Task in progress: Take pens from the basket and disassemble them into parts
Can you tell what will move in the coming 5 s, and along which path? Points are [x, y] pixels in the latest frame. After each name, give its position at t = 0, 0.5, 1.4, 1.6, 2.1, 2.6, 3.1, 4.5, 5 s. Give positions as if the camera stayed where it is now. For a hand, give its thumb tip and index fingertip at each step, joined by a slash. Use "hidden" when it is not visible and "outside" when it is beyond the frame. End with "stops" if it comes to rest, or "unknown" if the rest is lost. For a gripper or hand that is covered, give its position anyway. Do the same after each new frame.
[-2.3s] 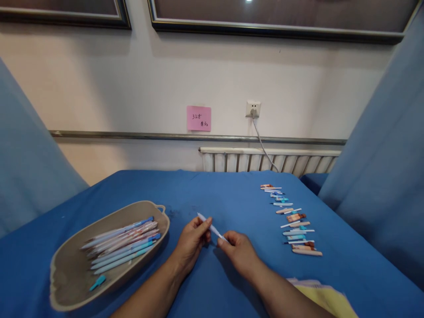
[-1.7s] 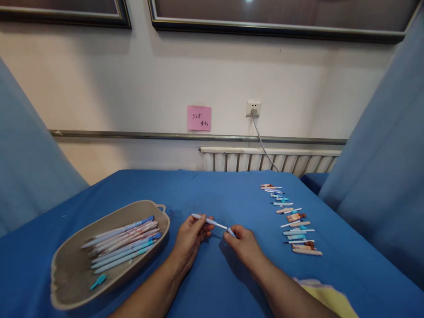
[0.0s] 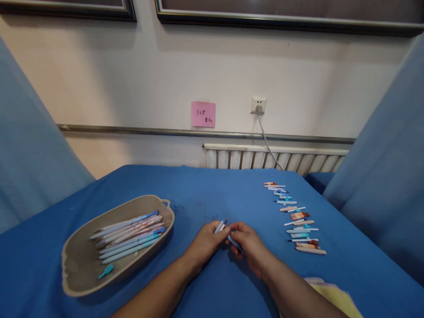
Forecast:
pale blue pen front barrel: [219, 228] [214, 226] [213, 225] [214, 226] [215, 227] [234, 199] [250, 193] [234, 218] [255, 192]
blue pen rear barrel: [234, 243] [229, 226] [236, 222] [231, 227] [247, 215] [260, 207] [268, 201] stops
white ink refill: [223, 226] [218, 224] [216, 223] [216, 224] [218, 225] [237, 198] hidden hidden hidden
left hand: [233, 225]/[229, 238] [229, 224]/[225, 230] [227, 226]/[225, 230] [227, 228]/[226, 234] [226, 230]/[226, 234] [242, 203]/[242, 206] [258, 198]/[255, 200] [239, 228]/[237, 227] [259, 197]/[254, 200]
right hand: [229, 233]/[228, 230] [233, 223]/[234, 224] [243, 215]/[242, 214] [235, 222]/[233, 217] [249, 209]/[252, 211] [258, 205]/[260, 206] [260, 207]/[263, 201] [264, 205]/[266, 203] [262, 203]/[264, 203]

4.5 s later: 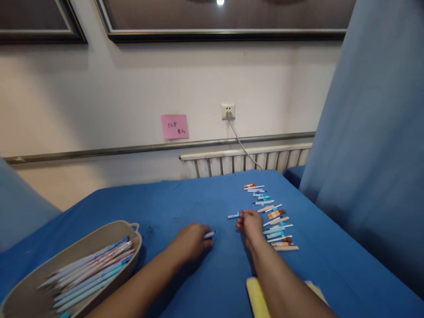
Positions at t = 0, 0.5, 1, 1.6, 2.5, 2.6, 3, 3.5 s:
pale blue pen front barrel: [208, 235] [232, 202] [232, 203] [237, 213] [237, 219] [237, 219] [235, 218] [235, 226]
left hand: [213, 245]/[211, 244] [237, 206]/[232, 209] [236, 206]/[236, 205] [241, 215]/[241, 212] [233, 225]/[232, 225] [231, 224]/[231, 224] [226, 217]/[227, 220] [228, 215]/[228, 216]
right hand: [241, 214]/[243, 211] [240, 212]/[242, 211] [244, 210]/[246, 209] [249, 209]/[250, 206] stops

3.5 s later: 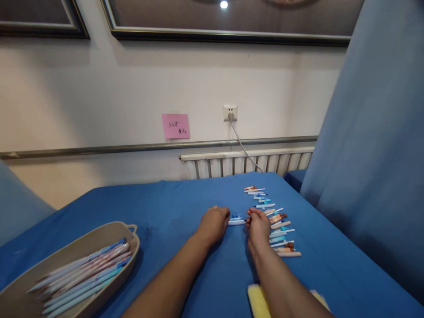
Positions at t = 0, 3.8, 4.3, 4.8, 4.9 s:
aqua pen rear barrel: hidden [9, 296] [175, 303] stops
left hand: [230, 217]/[230, 218] [75, 286]/[80, 289] [198, 250]/[201, 253] [205, 256]/[206, 241] [204, 258]/[204, 239]
right hand: [251, 213]/[251, 209] [193, 290]/[196, 293] unknown

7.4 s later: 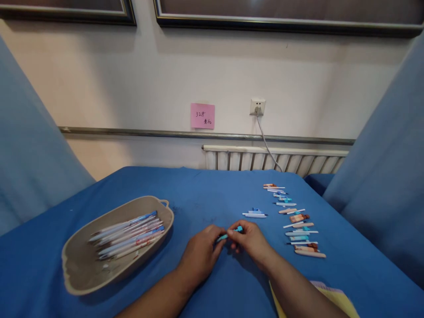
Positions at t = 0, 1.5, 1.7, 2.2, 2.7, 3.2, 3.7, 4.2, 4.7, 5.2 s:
pale aqua pen front barrel: [220, 238] [215, 236] [214, 223] [211, 223] [212, 223] [213, 225] [216, 224] [208, 219] [205, 216] [211, 220]
aqua pen rear barrel: [229, 234] [220, 243] [221, 240] hidden hidden hidden hidden hidden [237, 227] [243, 222]
white ink refill: hidden hidden hidden hidden hidden hidden hidden [221, 238] [222, 224] [225, 220]
left hand: [225, 242]/[229, 236] [219, 236]/[222, 233] [213, 223]/[216, 213] [217, 220]/[218, 225] [216, 221]/[214, 222] [214, 218]/[214, 220] [214, 218]/[216, 214] [210, 214]/[208, 218] [210, 214]/[207, 216] [213, 218]/[211, 216]
right hand: [227, 229]/[228, 232] [226, 238]/[226, 249] [227, 231]/[220, 243] [217, 232]/[221, 249] [220, 232]/[222, 248] [220, 232]/[222, 248] [221, 232]/[223, 247] [222, 237]/[223, 250] [230, 226]/[233, 236] [234, 222]/[238, 231]

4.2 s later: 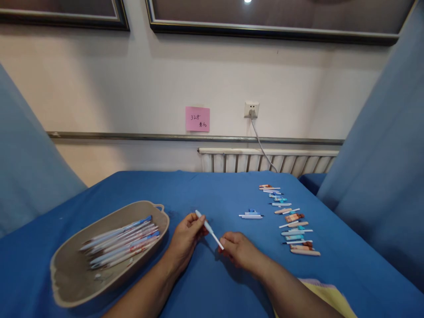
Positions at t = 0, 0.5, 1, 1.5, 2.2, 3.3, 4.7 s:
pale aqua pen front barrel: [204, 223] [201, 220] [207, 224] [202, 226] [212, 235] [201, 231] [208, 237]
aqua pen rear barrel: hidden [232, 229] [238, 224] [237, 236] [234, 249] [224, 228] [226, 230]
white ink refill: [217, 241] [219, 227] [221, 223] [210, 237] [214, 234] [198, 247] [204, 255]
left hand: [206, 217]/[204, 222] [206, 218]/[203, 220] [209, 222]/[207, 219] [206, 218]/[208, 225] [227, 230]/[223, 238] [216, 225]/[214, 233] [223, 235]/[222, 236]
right hand: [218, 241]/[220, 253] [226, 229]/[230, 239] [230, 225]/[234, 233] [232, 225]/[225, 234] [224, 235]/[227, 241] [232, 223]/[234, 226] [227, 225]/[227, 229]

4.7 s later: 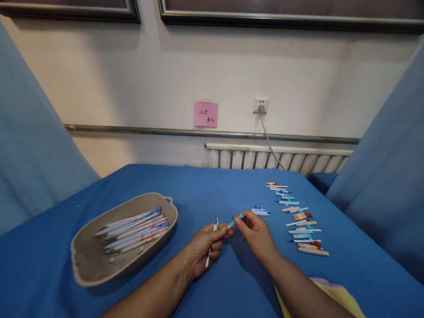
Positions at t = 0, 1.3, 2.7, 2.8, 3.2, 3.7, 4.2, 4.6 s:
teal pen clip cap: [240, 216] [246, 217] hidden hidden hidden [255, 193] stops
pale aqua pen front barrel: [215, 229] [219, 227] [244, 187] [247, 188] [249, 191] [245, 188] [254, 191] [252, 190]
aqua pen rear barrel: [233, 223] [236, 225] [252, 196] stops
white ink refill: [211, 246] [211, 245] [242, 186] [245, 188] [247, 190] [243, 187] [249, 188] [253, 189]
left hand: [230, 228]/[228, 229] [232, 230]/[232, 234] [248, 191]/[248, 192] [251, 193]/[251, 194] [252, 197]/[253, 197] [251, 190]/[250, 193] [253, 189]/[257, 188] [248, 186]/[252, 184]
right hand: [235, 219]/[234, 222] [238, 217]/[239, 222] [254, 192]/[255, 195] [254, 194]/[256, 197] [260, 182]/[259, 187] [254, 174]/[251, 183] [268, 180]/[265, 184] [278, 188]/[276, 192]

